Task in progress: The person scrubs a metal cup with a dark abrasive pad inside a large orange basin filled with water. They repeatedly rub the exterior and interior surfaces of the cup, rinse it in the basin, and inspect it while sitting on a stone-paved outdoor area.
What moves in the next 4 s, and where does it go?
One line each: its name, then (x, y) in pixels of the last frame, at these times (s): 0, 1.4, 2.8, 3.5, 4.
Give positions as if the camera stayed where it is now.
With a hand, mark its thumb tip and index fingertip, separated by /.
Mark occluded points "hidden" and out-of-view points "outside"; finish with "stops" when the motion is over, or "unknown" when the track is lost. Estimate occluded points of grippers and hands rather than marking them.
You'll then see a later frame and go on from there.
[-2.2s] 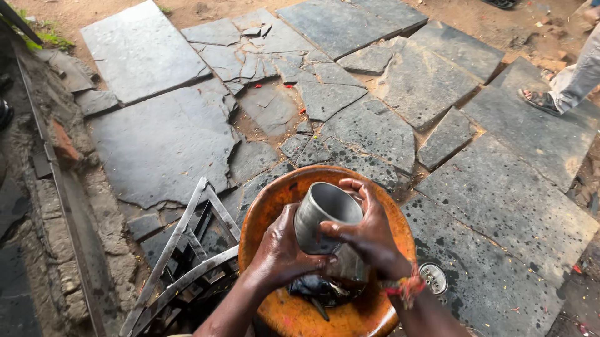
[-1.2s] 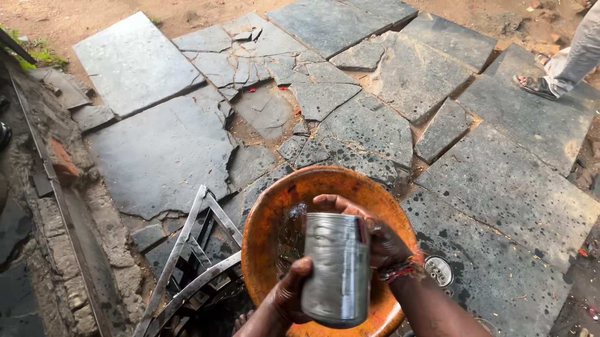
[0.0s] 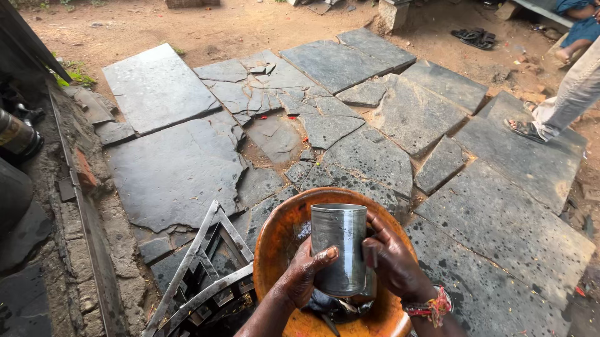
steel cylindrical cup: (338, 248) (324, 246) (308, 236) (324, 253) (333, 259)
left hand: (332, 251)/(340, 233) (304, 233)/(297, 212) (270, 219)/(297, 213) (317, 233)/(311, 216) (335, 246)/(319, 218)
right hand: (368, 241)/(364, 214) (347, 286)/(347, 250) (322, 276)/(338, 227) (326, 312)/(351, 229) (332, 308)/(342, 249)

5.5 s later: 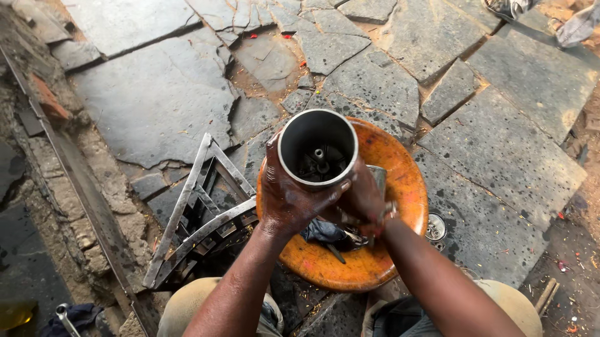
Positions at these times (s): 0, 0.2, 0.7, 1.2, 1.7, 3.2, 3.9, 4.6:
steel cylindrical cup: (318, 150) (314, 144) (336, 176) (336, 175) (329, 171) (345, 187) (356, 214) (338, 187)
left hand: (347, 182)/(293, 127) (342, 178)/(288, 124) (348, 200)/(309, 144) (345, 194)/(310, 143) (345, 199)/(301, 137) (349, 213)/(332, 160) (368, 247)/(367, 182) (303, 155)/(323, 160)
right hand: (323, 183)/(327, 162) (330, 195)/(316, 181) (317, 239)/(309, 223) (346, 184)/(327, 183) (335, 177)/(313, 179) (354, 201)/(350, 177) (350, 230)/(336, 212) (317, 205)/(310, 183)

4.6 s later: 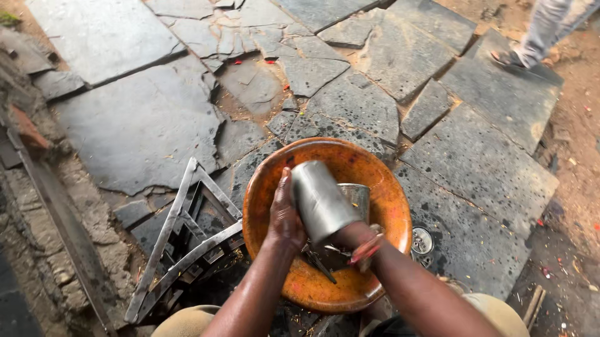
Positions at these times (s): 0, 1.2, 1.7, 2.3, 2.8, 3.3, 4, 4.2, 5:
steel cylindrical cup: (322, 202) (307, 198) (306, 191) (310, 203) (311, 197) (308, 198) (316, 207) (309, 202) (285, 181)
left hand: (287, 173)/(308, 177) (305, 186)/(273, 168) (293, 169)/(272, 163) (274, 168)/(286, 162) (276, 160)/(283, 162) (261, 163)/(282, 153) (287, 170)/(295, 171) (275, 176)/(286, 166) (285, 162)/(252, 146)
right hand: (303, 221)/(296, 200) (289, 217)/(280, 195) (292, 223)/(284, 201) (289, 213)/(280, 191) (289, 214)/(280, 193) (292, 212)/(282, 190) (290, 210)/(280, 188) (291, 210)/(281, 188) (327, 219)/(319, 201)

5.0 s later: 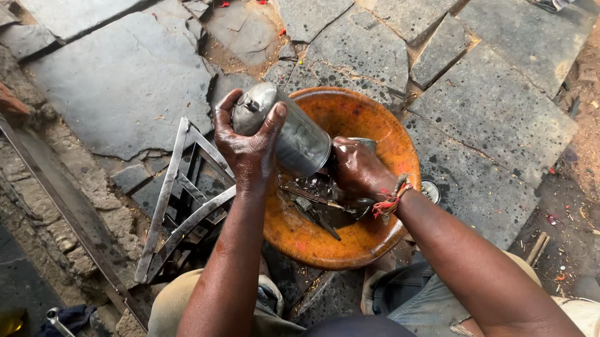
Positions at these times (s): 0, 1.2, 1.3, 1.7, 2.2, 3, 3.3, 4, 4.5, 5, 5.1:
steel cylindrical cup: (284, 131) (271, 131) (273, 133) (276, 129) (281, 130) (327, 155) (330, 149) (334, 168) (322, 162) (321, 160) (318, 155)
left hand: (281, 108)/(242, 91) (218, 106)/(248, 105) (219, 107)/(249, 106) (217, 109)/(253, 104) (232, 113)/(267, 111) (286, 118)/(296, 119) (294, 130)/(299, 114) (306, 124)/(312, 120) (305, 121)/(300, 121) (290, 117)/(294, 117) (282, 111)/(292, 111)
right hand: (333, 170)/(325, 151) (320, 165)/(313, 166) (307, 188)/(307, 183) (334, 159)/(333, 145) (313, 137)/(311, 112) (299, 171)/(289, 144) (298, 146)/(291, 134) (303, 157)/(293, 150) (292, 160)/(282, 150) (289, 157)/(279, 147) (292, 163)/(282, 153)

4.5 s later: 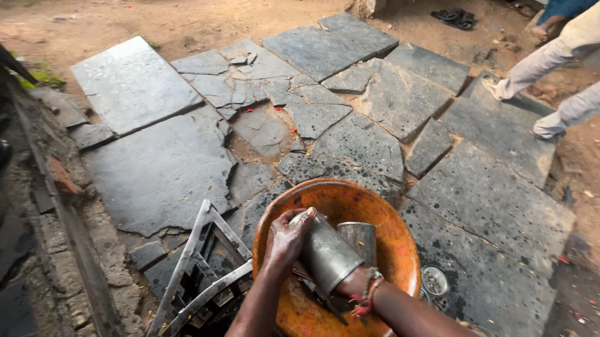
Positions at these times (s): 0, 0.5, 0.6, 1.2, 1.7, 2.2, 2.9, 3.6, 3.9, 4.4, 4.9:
steel cylindrical cup: (327, 251) (326, 249) (323, 244) (340, 249) (327, 253) (331, 243) (294, 207) (305, 211) (319, 222) (315, 218) (323, 229)
dark scrubbing pad: hidden hidden hidden hidden hidden hidden (341, 245) (360, 220) (336, 191) (356, 184) (335, 207)
left hand: (312, 215)/(308, 215) (300, 211)/(303, 211) (293, 207)/(301, 206) (316, 211)/(318, 210) (309, 216)/(299, 218) (310, 212)/(304, 206) (314, 206)/(263, 182) (330, 227)/(281, 192) (342, 241)/(303, 202) (338, 239)/(297, 200) (339, 246)/(305, 207)
right hand: (301, 248)/(293, 240) (298, 245)/(290, 237) (301, 251)/(293, 242) (311, 251)/(304, 239) (301, 252)/(293, 239) (311, 249)/(304, 236) (336, 252)/(332, 239) (360, 204)/(356, 196) (340, 202)/(338, 176) (359, 158)/(348, 165) (340, 204)/(337, 203)

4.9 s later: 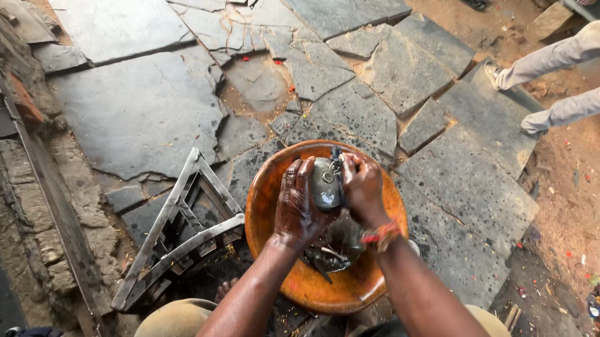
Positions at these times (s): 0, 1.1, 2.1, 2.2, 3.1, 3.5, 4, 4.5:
steel cylindrical cup: (325, 184) (323, 183) (294, 173) (291, 172) (288, 168) (290, 172) (302, 175) (304, 180)
dark scrubbing pad: (337, 165) (326, 157) hidden hidden (334, 189) (342, 191) hidden hidden
left hand: (338, 203)/(312, 158) (336, 205)/(307, 150) (248, 144)/(283, 139) (244, 143)/(282, 138) (241, 143)/(276, 139) (246, 144)/(280, 140) (253, 147)/(285, 144) (260, 152)/(290, 153)
right hand: (343, 162)/(339, 161) (324, 162)/(327, 159) (320, 209)/(322, 200) (320, 213)/(320, 206) (344, 185)/(343, 181) (351, 182)/(345, 176) (338, 196)/(340, 161) (335, 200)/(339, 164)

